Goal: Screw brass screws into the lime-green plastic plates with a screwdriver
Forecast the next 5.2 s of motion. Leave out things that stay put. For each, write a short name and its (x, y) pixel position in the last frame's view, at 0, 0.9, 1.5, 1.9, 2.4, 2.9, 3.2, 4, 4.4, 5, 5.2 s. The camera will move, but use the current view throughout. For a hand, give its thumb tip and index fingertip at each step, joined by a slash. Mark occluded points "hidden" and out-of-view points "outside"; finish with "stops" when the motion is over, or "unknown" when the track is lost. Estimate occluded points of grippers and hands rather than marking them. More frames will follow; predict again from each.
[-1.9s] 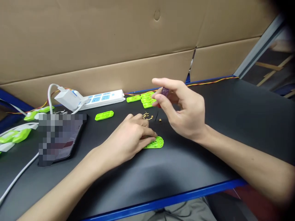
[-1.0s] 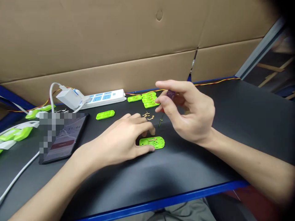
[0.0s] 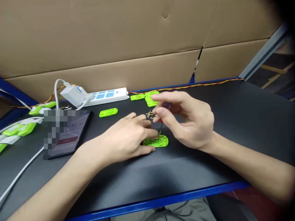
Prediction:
small screwdriver with purple and red handle: (164, 115) (167, 100) (162, 102) (163, 101) (162, 105) (161, 106) (160, 106) (159, 107) (158, 107) (158, 105) (156, 105)
small brass nut: hidden hidden (147, 122) (148, 122) (148, 123) (149, 123) (149, 123) (150, 124) (150, 124) (153, 125) (153, 125)
right hand: (158, 114)/(152, 99) (168, 94)/(166, 84) (162, 99)/(161, 95) (163, 98)/(163, 93) (163, 101)/(164, 94) (162, 102)/(162, 95) (162, 102)/(161, 96) (160, 104)/(159, 96) (161, 103)/(154, 91) (156, 100)/(151, 88) (159, 99)/(148, 81)

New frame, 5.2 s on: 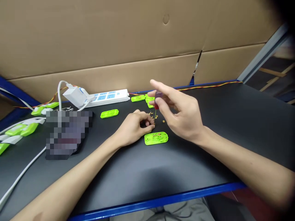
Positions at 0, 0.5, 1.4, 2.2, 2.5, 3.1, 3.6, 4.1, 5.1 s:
left hand: (154, 126)/(153, 127) (154, 127)/(154, 127) (155, 126)/(154, 128) (155, 127)/(153, 128) (155, 127)/(153, 128) (151, 123)/(153, 123) (146, 120)/(152, 120) (146, 122)/(151, 122) (151, 125)/(148, 124)
right hand: (160, 101)/(150, 84) (152, 105)/(155, 94) (162, 99)/(152, 87) (161, 103)/(152, 84) (160, 102)/(151, 87) (156, 107)/(149, 90) (157, 105)/(150, 88) (158, 104)/(153, 88) (159, 103)/(153, 88)

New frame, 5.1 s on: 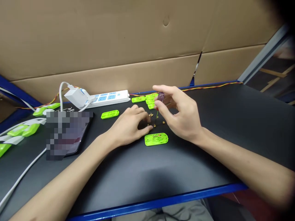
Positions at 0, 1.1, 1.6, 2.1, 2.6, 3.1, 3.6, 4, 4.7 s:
small brass screw: hidden (146, 123) (145, 124) (147, 124) (150, 123) (150, 125) (152, 125) stops
left hand: (151, 126)/(148, 125) (146, 120)/(147, 121) (144, 120)/(144, 125) (145, 121)/(145, 125) (146, 120)/(147, 123) (148, 122)/(148, 126) (152, 123)/(152, 125) (153, 123)/(155, 124) (155, 127)/(153, 128)

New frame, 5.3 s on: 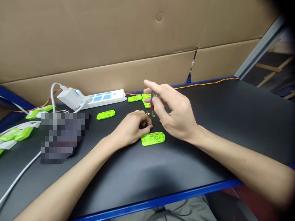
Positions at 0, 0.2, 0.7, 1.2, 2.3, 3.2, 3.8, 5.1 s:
small screwdriver with purple and red handle: (153, 107) (153, 108) (153, 107) (151, 107) (151, 105) (154, 105) (171, 96) (168, 99)
left hand: (150, 126)/(148, 128) (150, 126)/(149, 128) (150, 126)/(148, 128) (150, 126)/(148, 128) (150, 126)/(149, 128) (149, 124)/(148, 126) (158, 140)/(155, 139) (156, 140)/(157, 140)
right hand: (154, 100)/(141, 84) (148, 104)/(141, 90) (153, 100)/(141, 86) (147, 104)/(140, 89) (152, 102)/(142, 85) (153, 100)/(147, 89) (175, 83)/(174, 71) (166, 93)/(162, 82)

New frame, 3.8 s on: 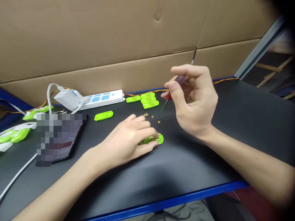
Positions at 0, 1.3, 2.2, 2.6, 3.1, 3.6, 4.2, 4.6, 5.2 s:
small screwdriver with purple and red handle: (169, 96) (166, 100) (169, 97) (169, 96) (167, 99) (165, 99) (157, 102) (156, 100) (168, 94)
lime-green oval plastic plate: (152, 141) (152, 138) (132, 108) (135, 101) (134, 103) stops
lime-green oval plastic plate: (104, 115) (104, 115) hidden hidden (104, 115) (136, 130) (148, 134) stops
small brass nut: (153, 117) (153, 117) (153, 117) (153, 117) (153, 117) (153, 117) (153, 117) (153, 117) (159, 112)
left hand: (156, 141)/(154, 141) (155, 142)/(156, 141) (136, 113)/(135, 108) (137, 105)/(136, 102) (108, 112)/(106, 107) (141, 133)/(138, 126) (152, 141)/(151, 130) (150, 131)/(148, 126) (153, 117)/(151, 118)
right hand: (174, 83)/(172, 71) (164, 93)/(160, 83) (166, 91)/(163, 82) (165, 90)/(162, 82) (165, 91)/(161, 86) (164, 93)/(158, 85) (155, 99)/(152, 91) (157, 96)/(155, 89) (170, 88)/(168, 78)

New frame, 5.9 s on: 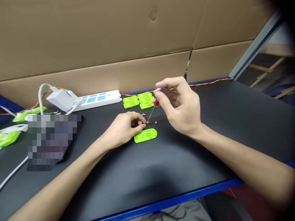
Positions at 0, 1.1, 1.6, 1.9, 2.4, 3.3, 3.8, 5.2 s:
small screwdriver with purple and red handle: (157, 103) (152, 105) (152, 106) (149, 106) (144, 109) (144, 108) (143, 109) (146, 110)
right hand: (158, 96)/(156, 88) (154, 99)/(152, 91) (154, 99)/(151, 92) (152, 102)/(147, 92) (142, 106)/(134, 91) (144, 104)/(136, 91) (143, 105)/(137, 97) (144, 103)/(137, 89)

